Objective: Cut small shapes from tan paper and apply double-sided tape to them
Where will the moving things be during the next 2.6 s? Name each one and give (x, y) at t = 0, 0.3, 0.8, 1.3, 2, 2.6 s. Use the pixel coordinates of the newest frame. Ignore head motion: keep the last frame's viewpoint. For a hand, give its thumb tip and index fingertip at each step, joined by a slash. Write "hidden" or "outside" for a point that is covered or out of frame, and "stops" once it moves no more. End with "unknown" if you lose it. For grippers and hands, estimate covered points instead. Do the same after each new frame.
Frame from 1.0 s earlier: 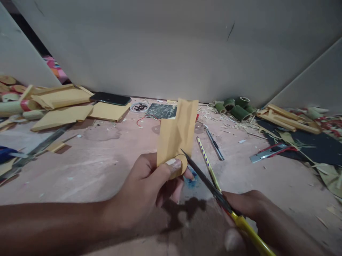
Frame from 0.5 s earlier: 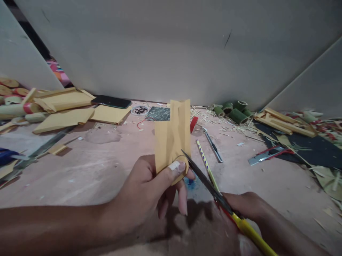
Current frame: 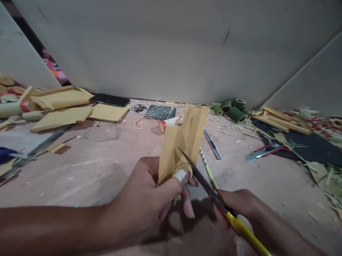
tan paper sheet: (182, 142) (182, 143) (181, 144) (181, 145) (184, 146) (192, 148)
left hand: (193, 171)/(189, 195) (195, 172)/(193, 192) (195, 175)/(186, 207) (195, 177)/(187, 202) (194, 176)/(190, 198) (192, 183)/(186, 199)
right hand: (210, 223)/(223, 232) outside/(224, 237) outside/(226, 238) outside/(221, 242) outside/(229, 249) (224, 240)/(225, 238)

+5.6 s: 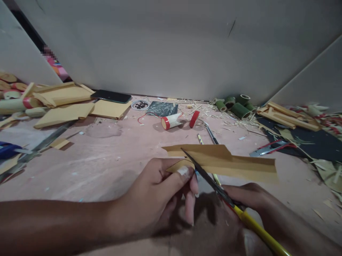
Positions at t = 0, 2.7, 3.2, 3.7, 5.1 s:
scissors with yellow and red handles: (230, 202) hidden (244, 159) (231, 178) (244, 183)
tan paper sheet: (219, 161) (206, 158) (211, 144) stops
small rounded tan paper cutout: (183, 167) (181, 164) (182, 172) (200, 183) (197, 175)
left hand: (201, 168)/(198, 194) (193, 169)/(174, 216) (192, 174)/(203, 191) (215, 199)/(195, 219) (213, 181)/(206, 199)

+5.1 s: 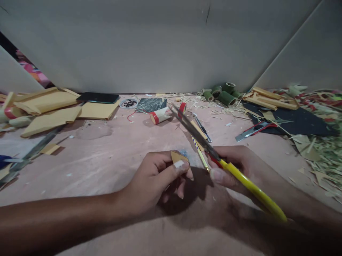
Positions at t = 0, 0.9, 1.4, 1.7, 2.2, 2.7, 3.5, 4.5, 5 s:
scissors with yellow and red handles: (218, 159) (218, 182) (217, 182) (218, 182) (216, 181) (215, 181) (213, 171) (240, 129) (242, 134)
tan paper sheet: (198, 131) (198, 131) (198, 131) (198, 131) (198, 131) (198, 131) (198, 131) (198, 131) (178, 120)
small rounded tan paper cutout: (180, 160) (176, 161) (176, 161) (176, 161) (175, 161) (174, 161) (173, 159) (165, 171) (165, 171)
left hand: (193, 162)/(189, 179) (190, 161)/(192, 183) (191, 164)/(191, 185) (189, 164)/(188, 186) (187, 164)/(186, 187) (186, 164)/(185, 186) (185, 159)/(183, 182) (167, 158)/(168, 160) (172, 161)/(176, 161)
right hand: (199, 175)/(210, 178) (205, 204)/(222, 208) (206, 204)/(225, 210) (205, 202)/(220, 205) (203, 200)/(221, 208) (200, 201)/(229, 203) (197, 192)/(224, 200) (232, 130)/(235, 128) (190, 139)/(182, 135)

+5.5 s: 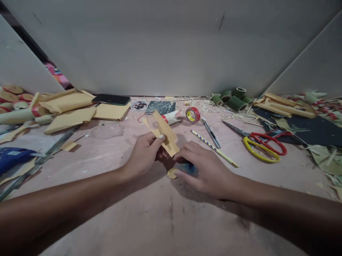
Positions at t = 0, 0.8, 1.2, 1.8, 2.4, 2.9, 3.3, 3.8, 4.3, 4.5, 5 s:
tan paper sheet: (165, 133) (168, 137) (168, 139) (175, 143) (175, 143) (182, 146) (188, 142) stops
small rounded tan paper cutout: (172, 174) (179, 150) (177, 156) (178, 161) (179, 163) (182, 165) (180, 158) stops
left hand: (166, 136)/(165, 147) (175, 145)/(173, 158) (179, 151)/(177, 154) (180, 158)/(179, 155) (182, 159)/(179, 170) (184, 162)/(182, 173) (182, 158)/(179, 174) (185, 164)/(181, 177) (182, 162)/(178, 178) (183, 161)/(178, 178) (183, 164)/(177, 180)
right hand: (178, 171)/(176, 165) (178, 151)/(187, 160) (177, 154)/(188, 158) (178, 154)/(178, 158) (180, 156)/(181, 160) (182, 157)/(185, 163) (184, 152)/(188, 160) (184, 154)/(189, 161) (183, 154)/(186, 160) (183, 154)/(187, 160) (181, 154)/(189, 164)

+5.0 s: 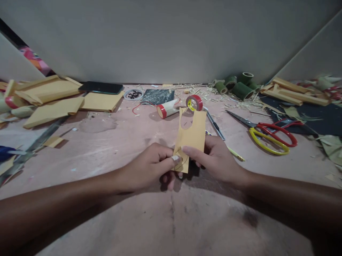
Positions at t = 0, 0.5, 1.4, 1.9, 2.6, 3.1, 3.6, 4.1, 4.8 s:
left hand: (184, 160)/(177, 178) (183, 155)/(177, 178) (179, 164)/(179, 175) (182, 166)/(178, 177) (178, 164)/(178, 174) (178, 155)/(178, 170) (178, 162)/(182, 165) (179, 156)/(180, 170) (179, 155)/(181, 168)

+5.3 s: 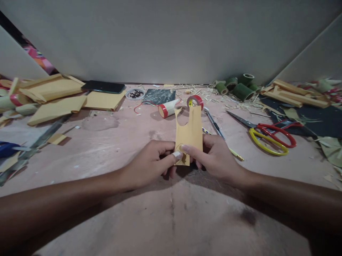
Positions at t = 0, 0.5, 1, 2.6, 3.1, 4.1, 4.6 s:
scissors with yellow and red handles: (261, 133) (261, 133) (258, 131) (239, 162) (240, 164) (224, 156) (260, 121)
tan paper sheet: (189, 134) (190, 133) (185, 129) (193, 134) (192, 134) (190, 132) (176, 132)
left hand: (183, 154)/(183, 166) (182, 155)/(179, 169) (179, 149)/(172, 162) (183, 157)/(174, 169) (183, 156)/(172, 169) (185, 157)/(175, 170) (183, 153)/(172, 164)
right hand: (180, 146)/(191, 158) (179, 147)/(188, 158) (260, 133)/(275, 136) (244, 180)/(262, 181) (243, 182)/(267, 178) (222, 172)/(240, 172) (244, 130)/(262, 130)

